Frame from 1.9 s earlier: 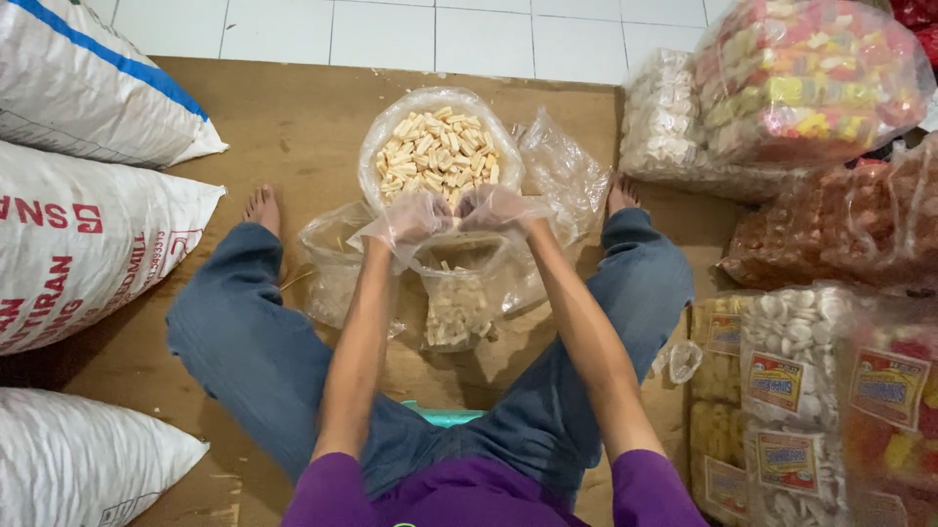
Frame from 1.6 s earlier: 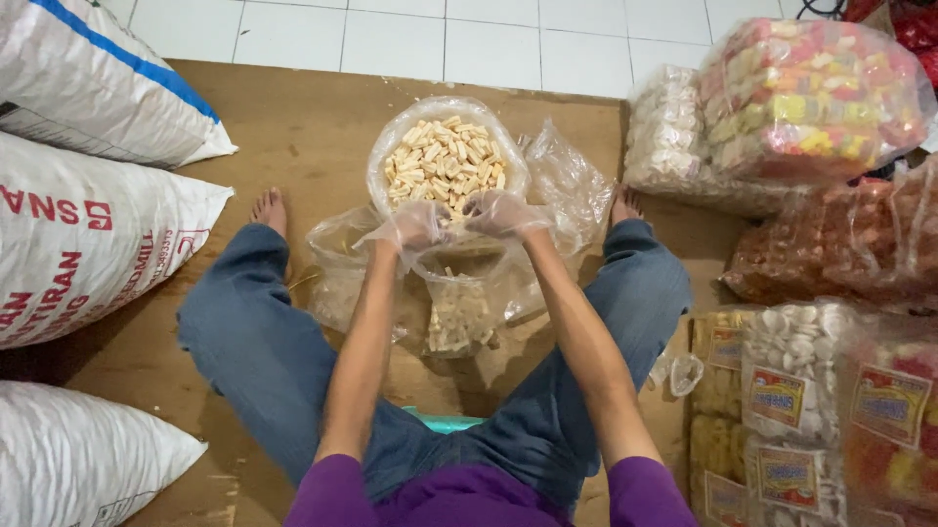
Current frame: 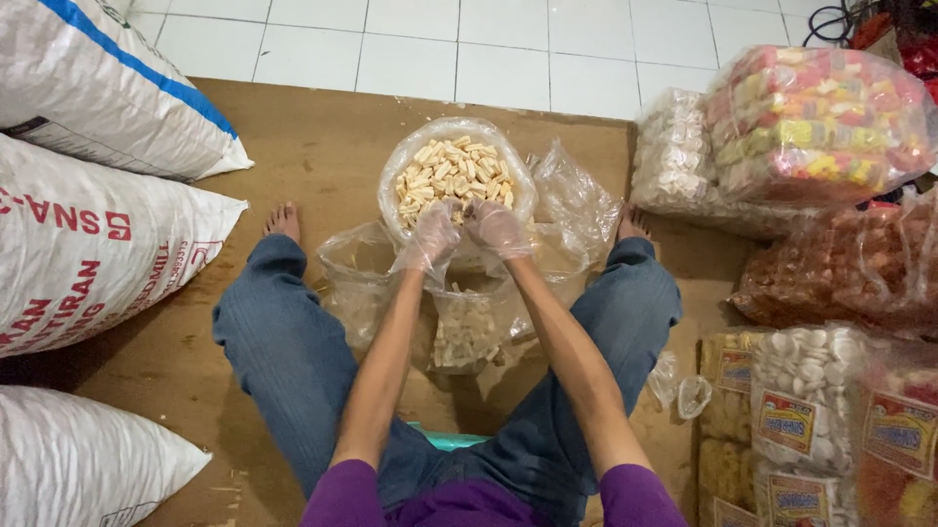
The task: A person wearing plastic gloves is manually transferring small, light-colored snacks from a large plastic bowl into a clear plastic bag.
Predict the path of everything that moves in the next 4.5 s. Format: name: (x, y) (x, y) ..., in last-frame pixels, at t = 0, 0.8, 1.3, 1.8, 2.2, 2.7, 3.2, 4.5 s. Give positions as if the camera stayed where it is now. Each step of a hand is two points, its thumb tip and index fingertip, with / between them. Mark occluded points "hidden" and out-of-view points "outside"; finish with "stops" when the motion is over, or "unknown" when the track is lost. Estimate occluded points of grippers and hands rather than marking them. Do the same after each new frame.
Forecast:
handful of pale snack sticks: (463, 214) (469, 245) (461, 217) (459, 214) (463, 238) (464, 223) (448, 225) (462, 223)
left hand: (453, 224)/(462, 211) (455, 264)/(458, 266) (451, 228)/(451, 227) (458, 217)/(455, 216) (462, 236)/(462, 240) (457, 225)/(461, 213) (426, 241)/(426, 236) (455, 242)/(456, 227)
right hand: (463, 227)/(472, 222) (484, 257)/(490, 255) (462, 229)/(464, 226) (448, 221)/(461, 218) (467, 254)/(474, 251) (474, 241)/(476, 238) (450, 232)/(455, 234) (485, 234)/(486, 234)

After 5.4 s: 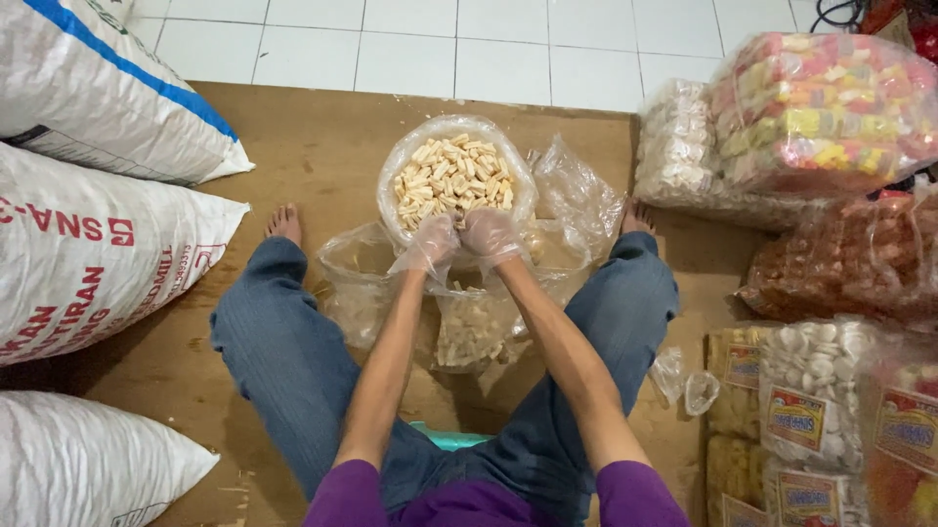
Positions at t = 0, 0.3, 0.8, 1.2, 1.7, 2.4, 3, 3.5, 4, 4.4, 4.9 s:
handful of pale snack sticks: (459, 221) (459, 216) (467, 234) (448, 210) (436, 203) (453, 208) (462, 205) (469, 218) (438, 222) (451, 216) (485, 237)
left hand: (459, 236)/(462, 235) (464, 233)/(465, 223) (467, 254)/(462, 236) (436, 223)/(427, 198) (435, 217)/(438, 193) (459, 219)/(459, 204) (473, 223)/(471, 212) (465, 216)/(461, 208) (458, 231)/(461, 222) (447, 229)/(456, 217) (471, 260)/(463, 245)
right hand: (460, 227)/(471, 229) (460, 230)/(475, 232) (486, 239)/(501, 241) (460, 215)/(467, 207) (435, 216)/(444, 208) (462, 217)/(461, 207) (471, 221)/(470, 210) (491, 225)/(494, 225) (439, 238)/(445, 234) (452, 224)/(463, 227) (487, 256)/(506, 255)

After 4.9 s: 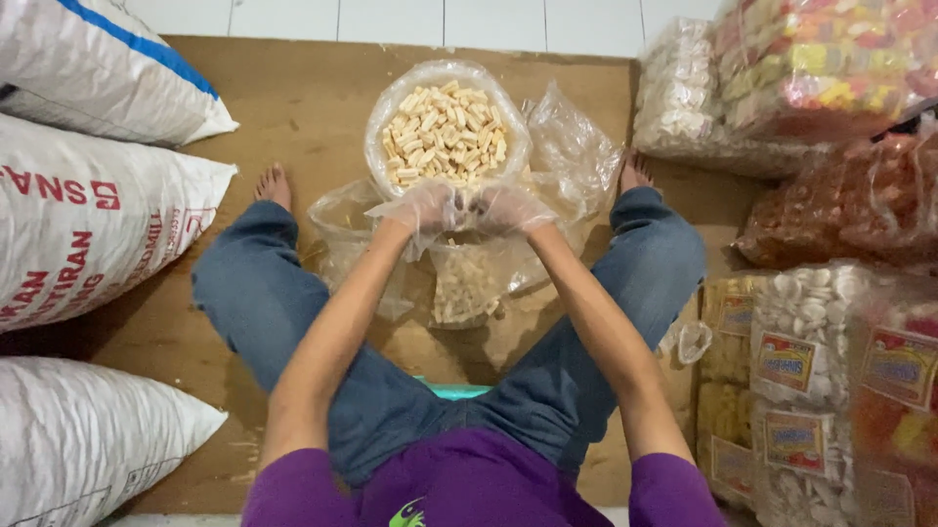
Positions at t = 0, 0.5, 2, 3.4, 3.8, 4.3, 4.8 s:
handful of pale snack sticks: (463, 205) (457, 187) (456, 209) (442, 197) (439, 180) (450, 186) (437, 164)
left hand: (451, 230)/(442, 215) (432, 199)/(426, 196) (446, 226)/(435, 231) (426, 208)/(425, 215) (434, 199)/(431, 207) (431, 198)/(428, 194) (425, 187)/(405, 152)
right hand: (464, 225)/(484, 223) (481, 186)/(490, 187) (463, 223)/(476, 226) (443, 205)/(439, 212) (440, 196)/(443, 194) (462, 205)/(467, 197) (454, 166)/(464, 135)

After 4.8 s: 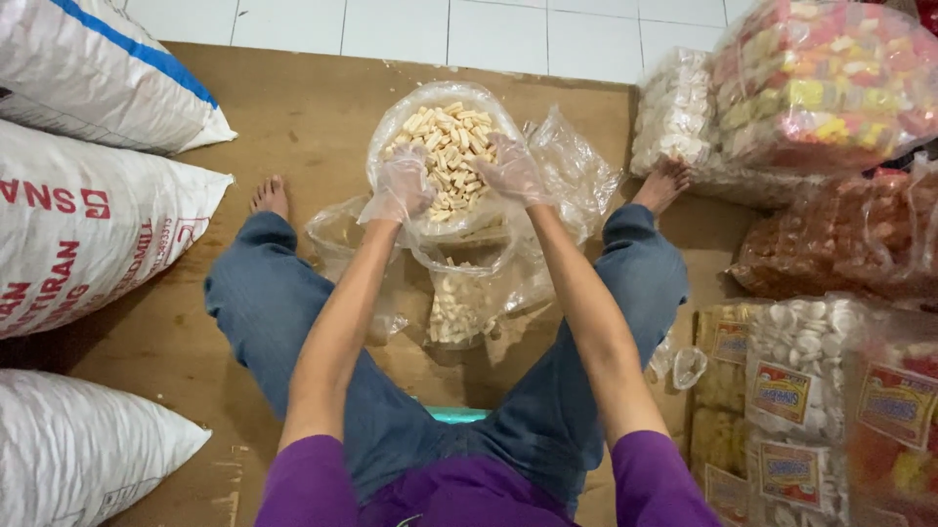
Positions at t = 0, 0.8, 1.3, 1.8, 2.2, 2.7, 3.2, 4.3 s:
handful of pale snack sticks: (450, 171) (447, 168) (455, 178) (449, 196) (450, 193) (463, 197) (454, 196) (469, 212)
left hand: (436, 194)/(418, 158) (435, 191)/(431, 180) (437, 193)/(433, 183) (439, 207)/(438, 211) (433, 200)/(433, 204) (454, 216)/(450, 210) (427, 203)/(421, 207) (461, 234)/(456, 227)
right hand: (468, 175)/(480, 145) (449, 187)/(452, 174) (467, 197)/(474, 175) (450, 196)/(460, 196) (448, 199)/(454, 189) (476, 217)/(477, 211) (480, 226)/(478, 215) (478, 219)/(484, 218)

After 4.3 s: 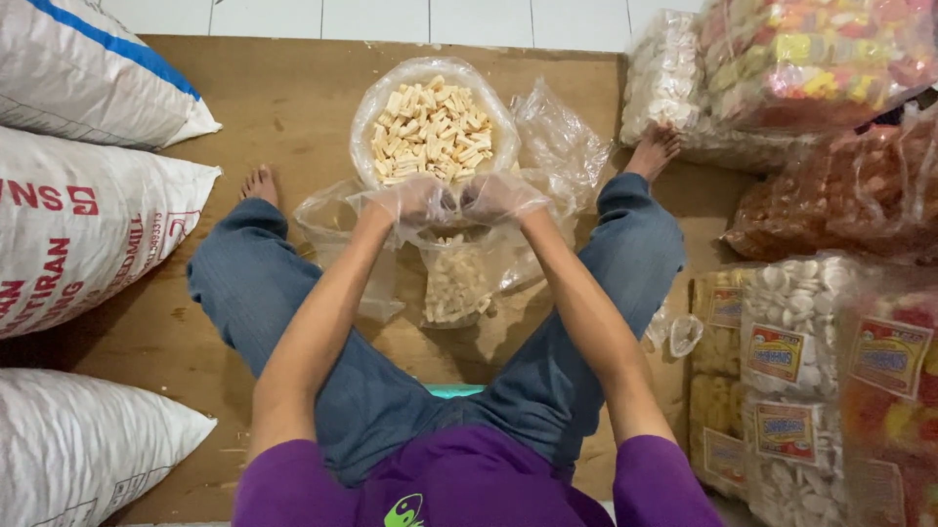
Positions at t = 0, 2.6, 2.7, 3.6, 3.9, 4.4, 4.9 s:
handful of pale snack sticks: (456, 199) (448, 166) (447, 166) (439, 173) stops
left hand: (449, 223)/(444, 216) (431, 159)/(441, 182) (442, 173)/(444, 192) (431, 205)/(423, 205) (432, 198)/(424, 199) (431, 195)/(426, 197) (440, 206)/(434, 177)
right hand: (465, 206)/(472, 205) (491, 162)/(482, 156) (463, 173)/(463, 170) (467, 162)/(448, 162) (439, 173)/(435, 174) (431, 183)/(436, 179) (442, 183)/(449, 179)

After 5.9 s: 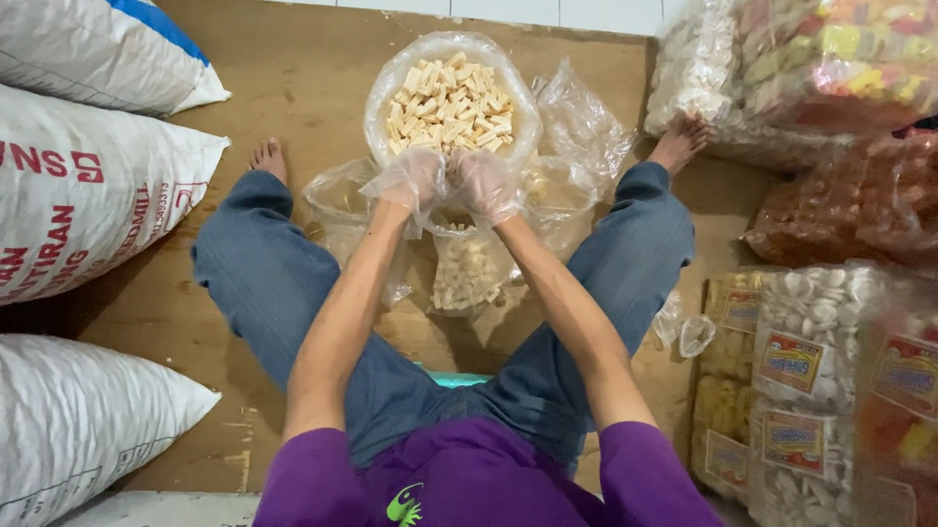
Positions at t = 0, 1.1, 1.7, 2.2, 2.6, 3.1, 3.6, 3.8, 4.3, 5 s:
handful of pale snack sticks: (451, 167) (462, 159) (455, 166) (446, 168) (445, 156) (466, 181) (448, 162) (448, 161) (451, 163) (464, 170)
left hand: (434, 181)/(429, 175) (451, 178)/(454, 169) (428, 183)/(430, 168) (432, 181)/(431, 176) (442, 172)/(439, 166) (438, 202)/(440, 193) (431, 181)/(434, 176) (440, 180)/(442, 177) (434, 183)/(431, 179) (439, 199)/(434, 189)
right hand: (472, 155)/(465, 160) (472, 178)/(473, 175) (472, 180)/(470, 170) (450, 180)/(456, 174) (438, 175)/(454, 168) (469, 212)/(471, 210) (455, 178)/(462, 175) (441, 178)/(450, 175) (440, 175)/(455, 175) (474, 188)/(489, 188)

